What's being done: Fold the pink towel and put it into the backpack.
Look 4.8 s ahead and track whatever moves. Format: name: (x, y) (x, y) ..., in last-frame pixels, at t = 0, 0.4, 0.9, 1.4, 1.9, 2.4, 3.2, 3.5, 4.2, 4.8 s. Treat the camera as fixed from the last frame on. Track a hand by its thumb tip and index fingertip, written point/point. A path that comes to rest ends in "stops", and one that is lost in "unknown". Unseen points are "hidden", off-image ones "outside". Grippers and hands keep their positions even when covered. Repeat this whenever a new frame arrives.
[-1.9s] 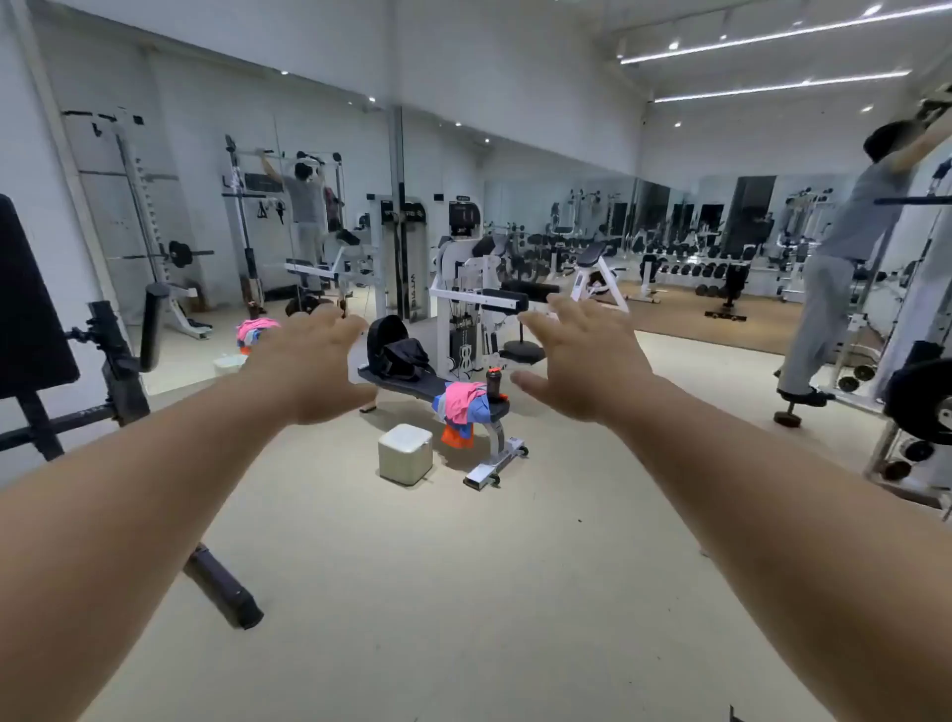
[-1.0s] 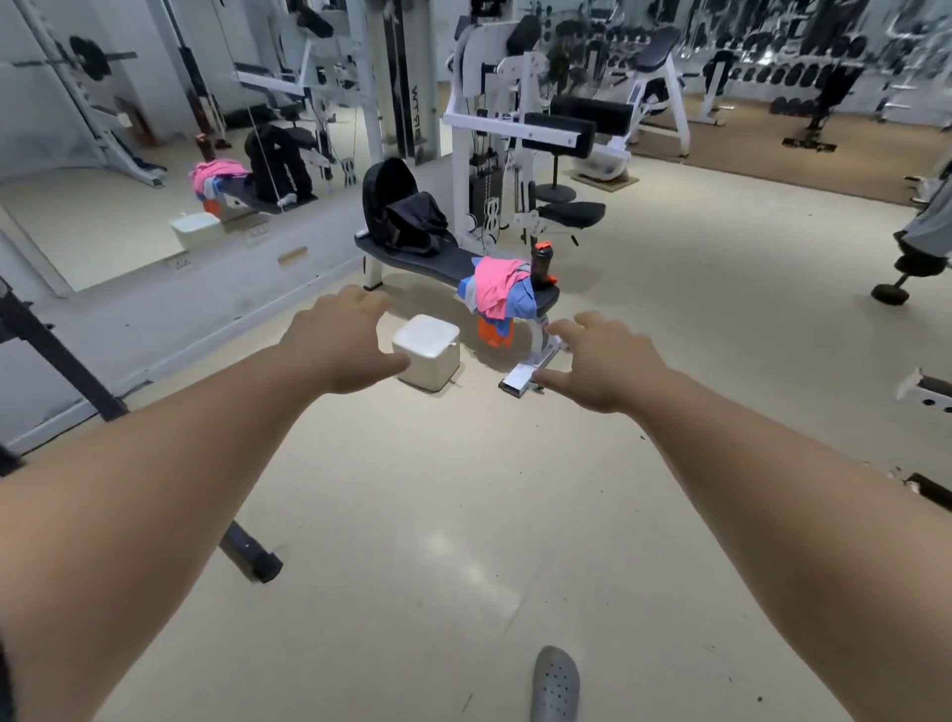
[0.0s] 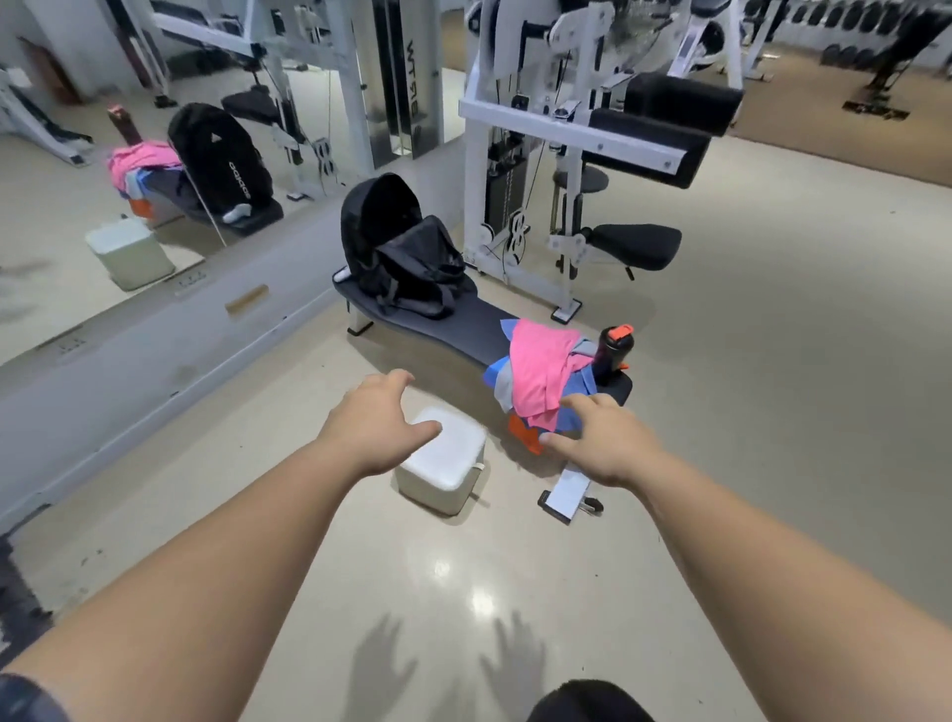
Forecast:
pink towel: (540, 369) (540, 369) (540, 369) (540, 369) (540, 369) (535, 370) (533, 354) (507, 340) (508, 342) (517, 346)
left hand: (435, 422)/(410, 375) (453, 296)/(436, 277) (451, 255)/(447, 249) (480, 294)/(479, 290) (525, 319)/(528, 317) (545, 329)/(549, 330) (537, 317)/(534, 315) (495, 296)/(491, 299) (499, 313)/(490, 311) (513, 344)/(522, 333)
right hand: (539, 435)/(561, 403) (516, 317)/(532, 308) (487, 284)/(506, 288) (489, 312)/(503, 315) (539, 324)/(550, 328) (556, 329)/(562, 324) (541, 323)/(547, 324) (522, 346)/(526, 348) (570, 333)/(573, 335) (518, 351)/(540, 335)

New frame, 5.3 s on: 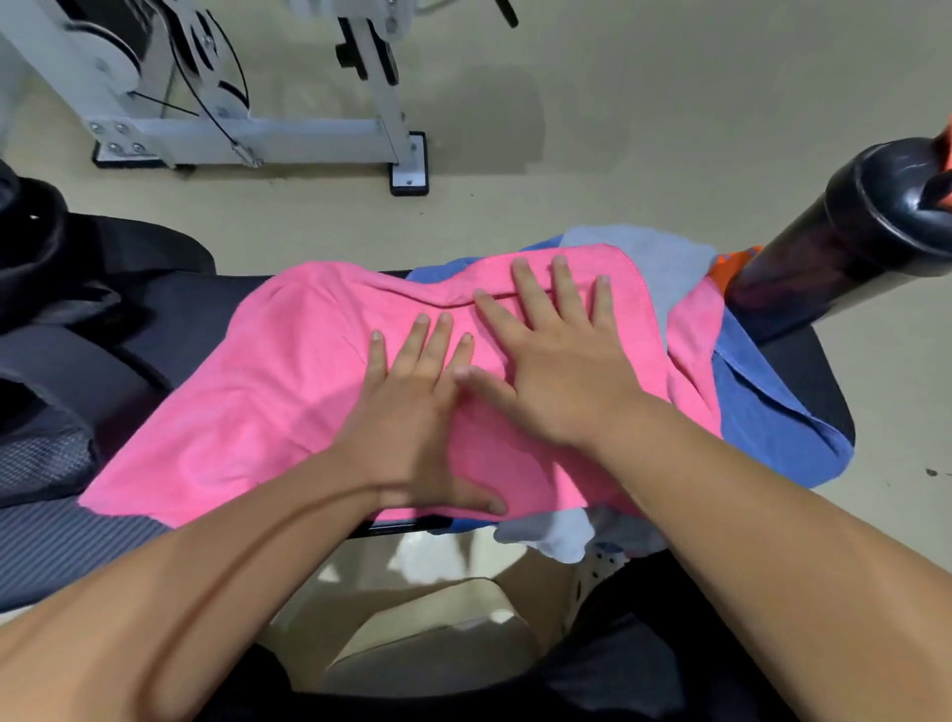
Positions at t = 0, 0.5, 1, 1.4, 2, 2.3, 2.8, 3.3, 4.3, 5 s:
pink towel: (431, 380) (423, 385) (422, 383) (434, 393) (423, 384) (452, 380) (451, 402) (462, 399) (253, 434) (477, 368)
left hand: (506, 505)/(463, 333) (251, 362)/(216, 366) (238, 302)/(220, 310) (210, 362)/(146, 349) (261, 277)/(239, 276) (313, 338)/(307, 307) (289, 404)/(251, 414) (349, 436)/(298, 429) (93, 449)/(57, 436) (538, 448)/(524, 434)
right hand: (459, 365)/(486, 284) (362, 394)/(374, 301) (351, 447)/(356, 324) (359, 469)/(355, 329) (291, 361)/(297, 269) (308, 343)/(301, 317) (413, 286)/(410, 282) (424, 273)/(404, 275) (187, 236)/(146, 201) (506, 274)/(485, 253)

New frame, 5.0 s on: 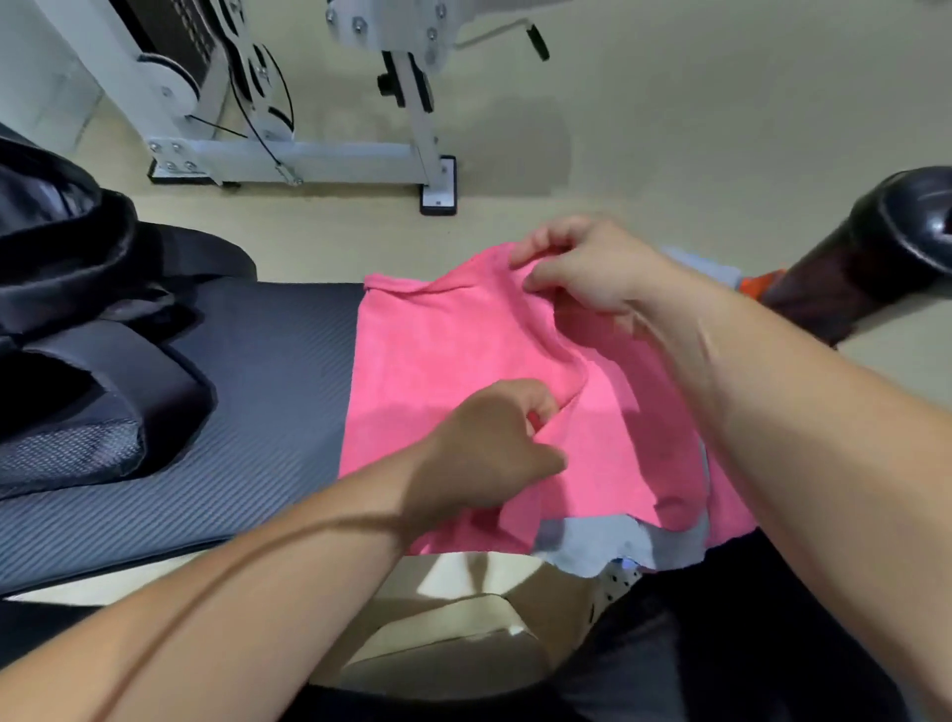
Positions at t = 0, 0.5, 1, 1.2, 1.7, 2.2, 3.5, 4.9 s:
pink towel: (506, 372) (541, 342) (566, 356) (554, 372) (538, 406) (546, 390) (391, 417) (388, 439)
left hand: (560, 455)/(547, 441) (644, 421)/(626, 408) (720, 439)/(713, 419) (696, 416)/(686, 427) (432, 413)/(372, 424) (411, 454)/(375, 466) (305, 303)/(291, 285) (253, 362)/(248, 345)
right hand: (534, 288)/(514, 267) (624, 236)/(599, 211) (677, 265)/(657, 222) (625, 312)/(647, 259) (492, 376)/(518, 318) (384, 334)/(418, 306) (406, 373)/(433, 305) (486, 318)/(485, 317)

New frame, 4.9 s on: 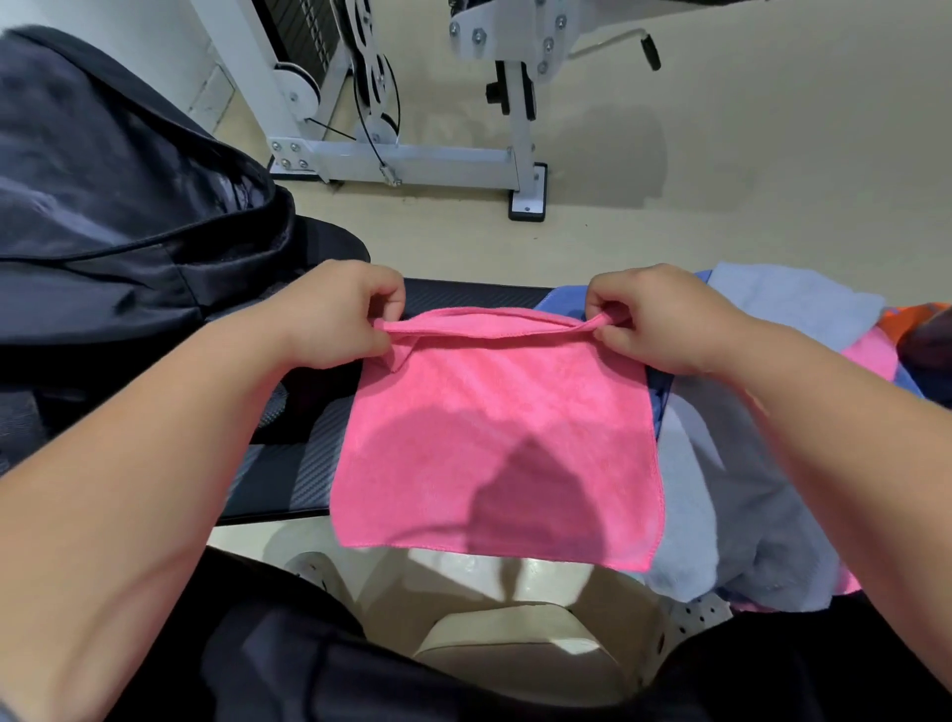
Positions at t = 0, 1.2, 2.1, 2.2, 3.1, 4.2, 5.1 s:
pink towel: (498, 436) (500, 421) (506, 394) (504, 380) (504, 387) (505, 389) (492, 392)
left hand: (382, 350)/(383, 333) (382, 306)/(371, 311) (407, 267)/(417, 270) (411, 261)/(423, 261) (374, 392)/(379, 401) (503, 413)/(441, 319) (401, 379)/(411, 331)
right hand: (602, 328)/(603, 326) (622, 301)/(620, 301) (655, 283)/(638, 289) (644, 278)/(628, 276) (610, 435)/(638, 450) (501, 419)/(544, 321) (465, 420)/(494, 343)

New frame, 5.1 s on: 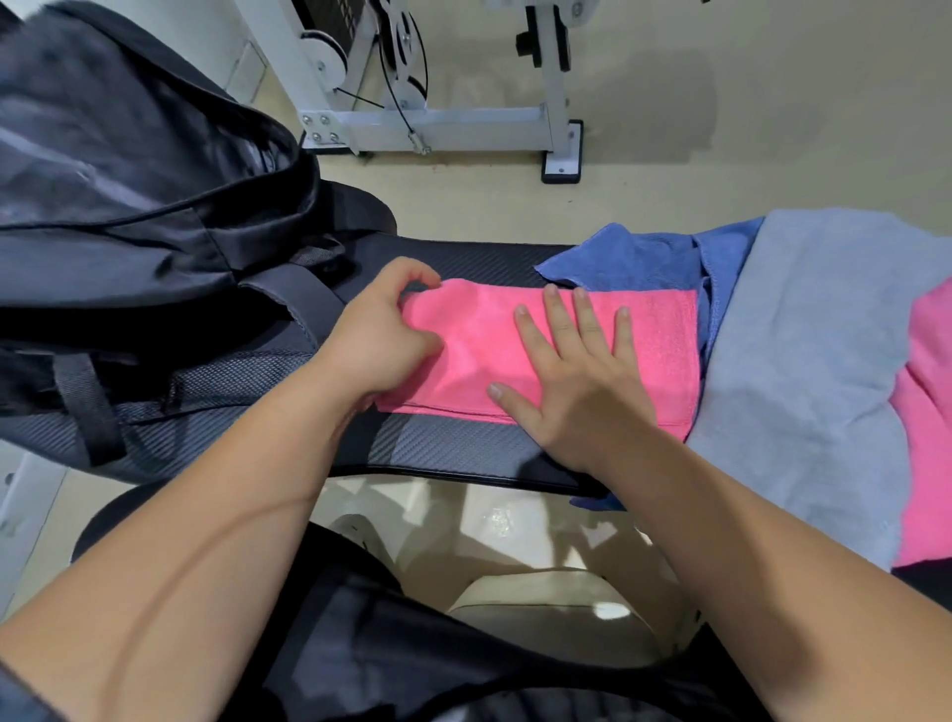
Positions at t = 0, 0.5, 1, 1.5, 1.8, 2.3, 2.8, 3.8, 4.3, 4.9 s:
pink towel: (521, 353) (511, 345) (502, 341) (555, 345) (545, 339) (539, 349) (543, 347) (557, 350) (512, 381) (512, 341)
left hand: (428, 341)/(438, 292) (400, 323)/(411, 277) (468, 302)/(482, 232) (530, 310)/(552, 286) (542, 409)/(535, 384) (485, 414)/(478, 407) (463, 411)/(469, 389) (546, 379)/(536, 306) (503, 379)/(476, 290) (491, 311)/(475, 302)
right hand: (494, 382)/(523, 303) (479, 390)/(498, 315) (545, 308)/(538, 286) (574, 364)/(564, 351) (585, 390)/(602, 347) (590, 401)/(584, 374) (528, 435)/(495, 330) (559, 354)/(577, 277) (533, 344)/(552, 296) (528, 318)/(539, 287)

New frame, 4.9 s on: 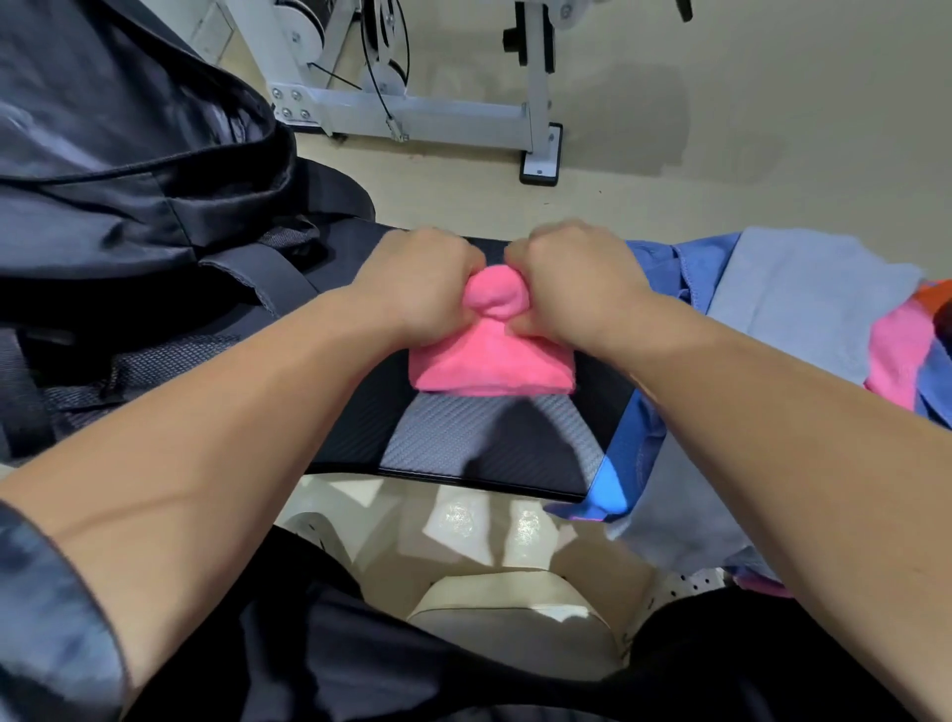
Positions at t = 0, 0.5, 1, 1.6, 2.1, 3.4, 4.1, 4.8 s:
pink towel: (494, 339) (497, 344) (505, 352) (479, 302) (14, 43) outside (278, 219) (331, 246)
black backpack: (134, 193) (134, 193) (134, 193) (134, 193) outside (77, 163) (192, 192) (209, 175)
left hand: (473, 307)/(458, 297) (494, 424)/(480, 324) (501, 352)/(506, 301) (473, 304)/(486, 227) (10, 85)/(31, 44) outside (263, 258)/(301, 213) (315, 281)/(339, 215)
right hand: (511, 317)/(524, 286) (512, 430)/(520, 324) (509, 352)/(513, 300) (482, 263)/(489, 187) (201, 71)/(154, 64) (323, 177)/(296, 142) (406, 275)/(401, 240) (407, 305)/(416, 264)

